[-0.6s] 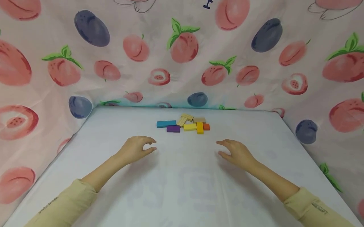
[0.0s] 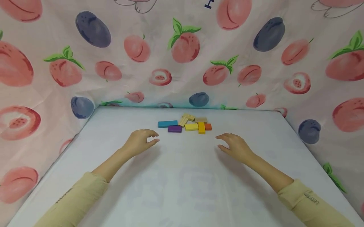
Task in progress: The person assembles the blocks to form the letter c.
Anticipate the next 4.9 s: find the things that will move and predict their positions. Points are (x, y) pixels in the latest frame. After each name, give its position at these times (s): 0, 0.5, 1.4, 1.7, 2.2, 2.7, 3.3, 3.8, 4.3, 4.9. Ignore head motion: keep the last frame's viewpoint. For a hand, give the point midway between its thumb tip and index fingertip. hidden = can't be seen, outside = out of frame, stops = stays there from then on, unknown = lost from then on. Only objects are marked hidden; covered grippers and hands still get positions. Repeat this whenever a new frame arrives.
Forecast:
blue block: (168, 124) (168, 124) (168, 124) (168, 124) (168, 124) (168, 124) (168, 123) (169, 124) (168, 122) (170, 138)
purple block: (175, 129) (175, 129) (175, 129) (175, 129) (175, 129) (173, 130) (172, 130) (174, 130) (180, 131) (185, 137)
left hand: (159, 138) (167, 135) (167, 123) (168, 122) (166, 122) (166, 123) (166, 123) (167, 125) (167, 127) (171, 143)
right hand: (218, 142) (213, 138) (190, 131) (182, 130) (175, 131) (176, 129) (176, 130) (178, 131) (184, 133) (188, 139)

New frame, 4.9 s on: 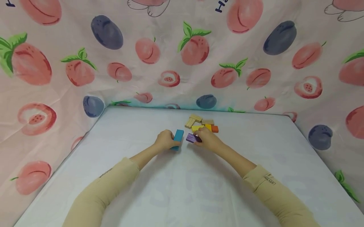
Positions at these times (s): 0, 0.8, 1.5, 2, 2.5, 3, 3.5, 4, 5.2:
blue block: (178, 138) (179, 148) (179, 150) (179, 151) (179, 150) (178, 152) stops
purple block: (192, 138) (200, 154) (197, 166) (193, 167) (191, 168) (188, 168) (184, 171) stops
left hand: (178, 144) (181, 149) (180, 144) (184, 148) (183, 149) (182, 152) stops
right hand: (195, 140) (202, 155) (197, 168) (194, 168) (193, 168) (190, 169) (185, 174) stops

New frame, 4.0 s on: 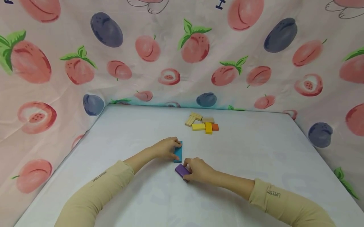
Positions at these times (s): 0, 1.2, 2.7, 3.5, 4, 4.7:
right hand: (184, 173) (184, 171) (186, 166) (192, 164) (199, 159) (200, 153)

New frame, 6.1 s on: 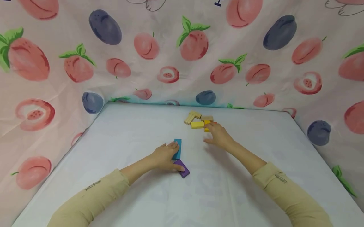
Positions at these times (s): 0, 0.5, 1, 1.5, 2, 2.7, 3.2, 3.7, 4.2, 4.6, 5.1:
plain wooden block: (189, 119) (189, 119) (189, 119) (189, 119) (188, 119) (187, 119) (186, 120) (186, 121) (184, 128) (183, 131) (182, 133)
right hand: (205, 134) (202, 129) (194, 123) (192, 117) (189, 118) (189, 119) (189, 120) (188, 119) (186, 123) (185, 127) (185, 130)

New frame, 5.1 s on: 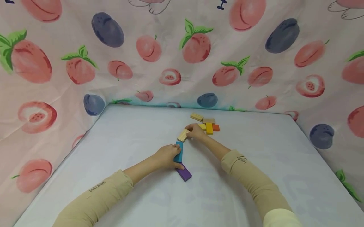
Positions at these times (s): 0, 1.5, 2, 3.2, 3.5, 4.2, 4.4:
light yellow block: (202, 127) (202, 127) (202, 127) (226, 126) (222, 126) stops
golden yellow block: (209, 128) (209, 128) (209, 128) (231, 129) stops
orange block: (216, 127) (216, 127) (216, 127) (238, 129) stops
left hand: (183, 159) (184, 159) (184, 159) (183, 158) (183, 158) (182, 153) (181, 151)
right hand: (186, 132) (184, 132) (184, 132) (209, 125) (204, 131) (186, 176) (187, 176)

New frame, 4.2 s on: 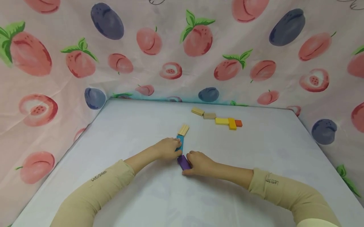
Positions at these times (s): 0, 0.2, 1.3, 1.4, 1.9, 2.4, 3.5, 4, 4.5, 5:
left hand: (183, 148) (182, 146) (182, 146) (183, 145) (184, 139) (185, 138) unknown
right hand: (187, 170) (187, 170) (188, 168) (189, 167) (201, 143) (201, 125) (198, 110) stops

